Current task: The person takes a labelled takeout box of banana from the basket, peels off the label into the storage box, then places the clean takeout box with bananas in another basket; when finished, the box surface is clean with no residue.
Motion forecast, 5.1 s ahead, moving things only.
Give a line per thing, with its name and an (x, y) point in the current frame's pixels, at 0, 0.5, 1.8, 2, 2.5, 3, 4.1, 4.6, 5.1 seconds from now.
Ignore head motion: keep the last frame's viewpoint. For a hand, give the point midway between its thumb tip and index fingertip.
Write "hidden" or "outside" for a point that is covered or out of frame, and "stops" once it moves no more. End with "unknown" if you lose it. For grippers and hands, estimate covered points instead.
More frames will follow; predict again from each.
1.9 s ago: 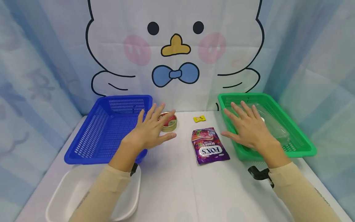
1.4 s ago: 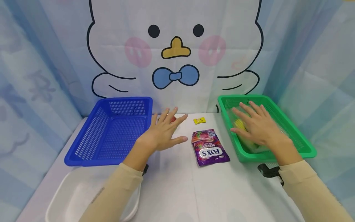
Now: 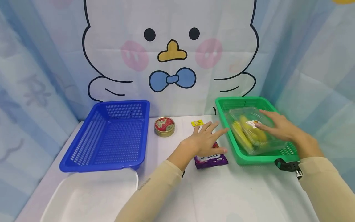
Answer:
clear plastic takeout box of bananas: (254, 131) (254, 131) (253, 131) (253, 130) (257, 127) (262, 121) (247, 120) (226, 131) (211, 145)
white banana label sticker: (253, 124) (253, 124) (252, 124) (252, 123) (256, 120) (261, 113) (247, 109) (227, 120) (212, 133)
right hand: (257, 117) (265, 118) (267, 123) (268, 121) (275, 118) (283, 111) (269, 106) (248, 112) (230, 122)

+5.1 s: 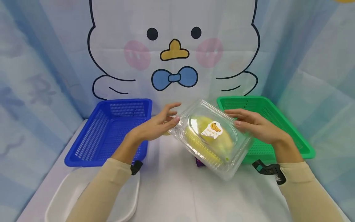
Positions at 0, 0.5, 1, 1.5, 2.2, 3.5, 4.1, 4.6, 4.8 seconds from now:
clear plastic takeout box of bananas: (211, 139) (200, 148) (194, 150) (188, 151) (182, 152) (183, 167) (183, 176) (184, 184) (184, 182)
white banana label sticker: (213, 129) (201, 140) (194, 143) (190, 145) (185, 146) (187, 161) (186, 172) (187, 178) (186, 176)
left hand: (182, 111) (178, 127) (173, 139) (168, 143) (162, 149) (163, 168) (158, 178) (157, 184) (158, 182)
right hand: (231, 119) (217, 125) (209, 127) (205, 127) (214, 135) (214, 161) (215, 168) (216, 174) (215, 172)

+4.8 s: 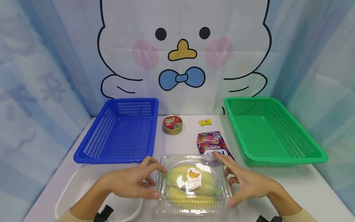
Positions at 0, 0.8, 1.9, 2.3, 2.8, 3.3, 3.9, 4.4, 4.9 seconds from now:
white banana label sticker: (194, 178) (193, 175) (193, 175) (194, 175) (194, 174) (194, 170) (183, 162) (173, 155) (152, 155)
left hand: (165, 182) (186, 173) (195, 184) (193, 182) (193, 182) (192, 177) (187, 161) (171, 163) (149, 162)

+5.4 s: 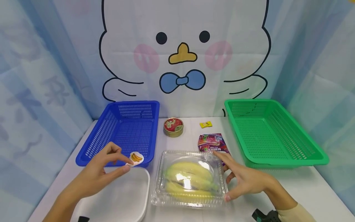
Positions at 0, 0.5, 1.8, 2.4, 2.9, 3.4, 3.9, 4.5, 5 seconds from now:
white banana label sticker: (136, 158) (123, 163) (106, 177) (107, 181) (117, 183) (118, 184) (118, 187) stops
left hand: (132, 165) (120, 170) (106, 182) (107, 185) (113, 185) (117, 187) (118, 191) stops

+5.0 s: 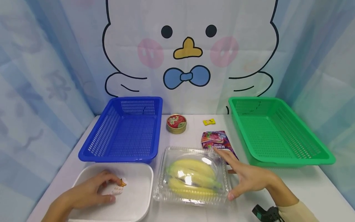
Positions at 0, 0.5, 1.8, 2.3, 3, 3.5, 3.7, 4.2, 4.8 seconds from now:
clear plastic takeout box of bananas: (192, 176) (192, 176) (192, 176) (192, 176) (192, 176) (192, 176) (192, 176) (198, 177) (204, 178)
left hand: (120, 190) (121, 188) (118, 178) (127, 174) (151, 164) (168, 165) (171, 169) (175, 173) (181, 177)
right hand: (221, 169) (222, 168) (222, 168) (222, 168) (223, 168) (224, 168) (224, 167) (226, 171) (233, 173)

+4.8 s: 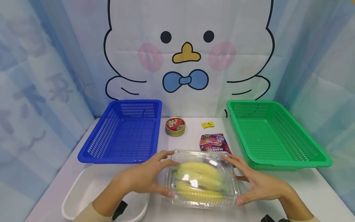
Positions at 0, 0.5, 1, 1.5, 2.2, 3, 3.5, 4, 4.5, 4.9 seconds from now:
clear plastic takeout box of bananas: (202, 179) (202, 179) (201, 177) (201, 170) (184, 150) (152, 131) (137, 124) (127, 120) (122, 124) (124, 125)
left hand: (179, 178) (180, 178) (181, 175) (179, 168) (160, 149) (129, 130) (115, 123) (103, 117) (106, 124) (107, 126)
right hand: (230, 175) (228, 175) (230, 175) (230, 169) (214, 150) (181, 129) (164, 120) (152, 114) (144, 118) (144, 120)

